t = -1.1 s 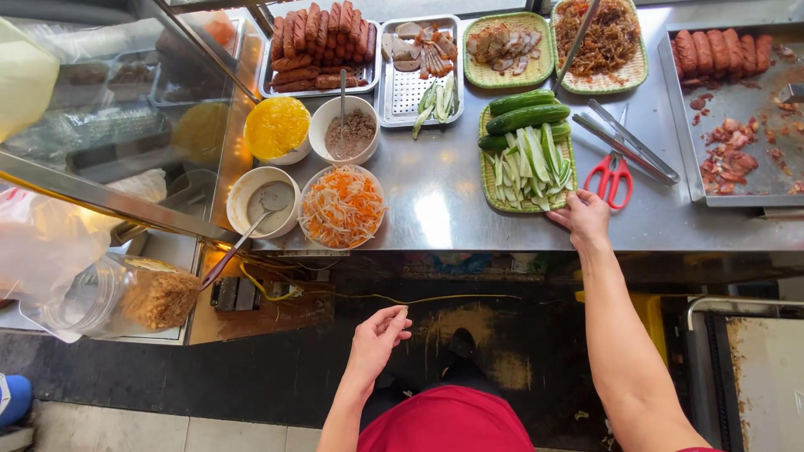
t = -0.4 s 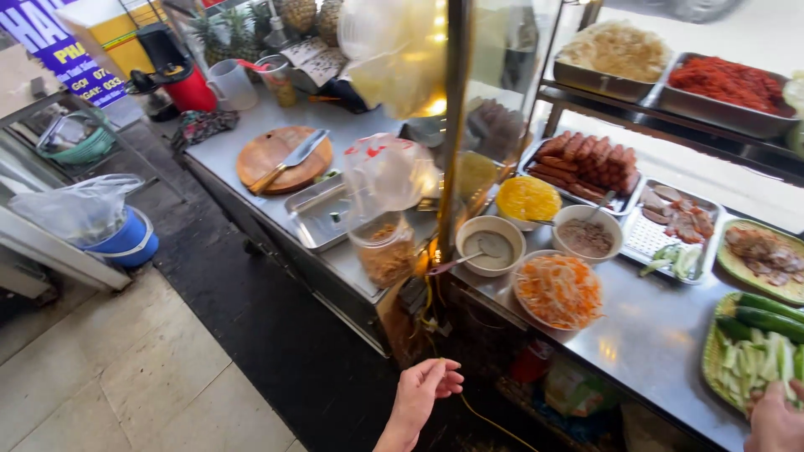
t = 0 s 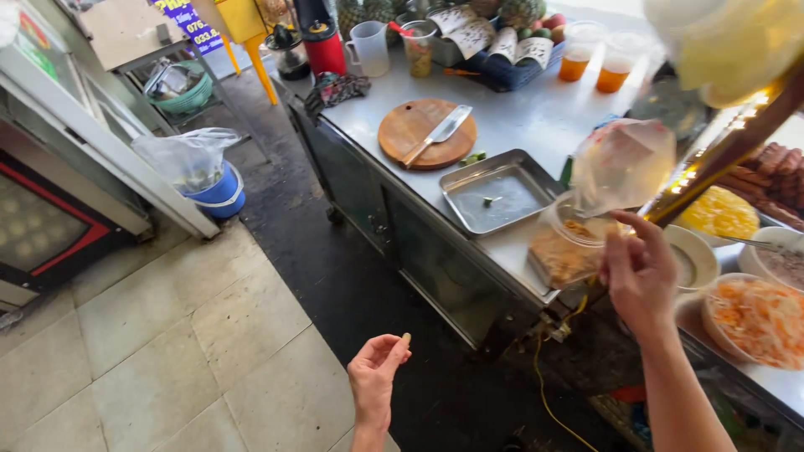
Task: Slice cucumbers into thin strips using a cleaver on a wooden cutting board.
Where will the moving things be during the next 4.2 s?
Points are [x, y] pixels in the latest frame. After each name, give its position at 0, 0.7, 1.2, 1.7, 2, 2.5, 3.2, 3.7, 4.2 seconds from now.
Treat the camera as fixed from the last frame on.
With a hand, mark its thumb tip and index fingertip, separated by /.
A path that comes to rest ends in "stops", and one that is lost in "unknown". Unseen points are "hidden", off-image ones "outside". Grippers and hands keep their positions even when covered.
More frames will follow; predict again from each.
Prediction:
rectangular steel tray: [500, 192] [500, 192] [500, 192] [500, 192] [494, 128] [537, 67] [552, 100] stops
small cucumber end piece: [487, 201] [487, 201] [477, 131] [495, 151] [523, 128] [509, 118] hidden hidden hidden
pile of cucumber scraps: [472, 159] [472, 159] [472, 159] [472, 159] [472, 159] [472, 159] [471, 113] [476, 139] [460, 146]
right hand: [610, 234]/[615, 215] [321, 125]/[323, 124] [474, 136]/[483, 132] [495, 152]/[504, 156] [520, 129]/[525, 132] [513, 112]/[513, 112] [468, 125]/[477, 118] [476, 147]/[484, 144] [460, 150]/[463, 151]

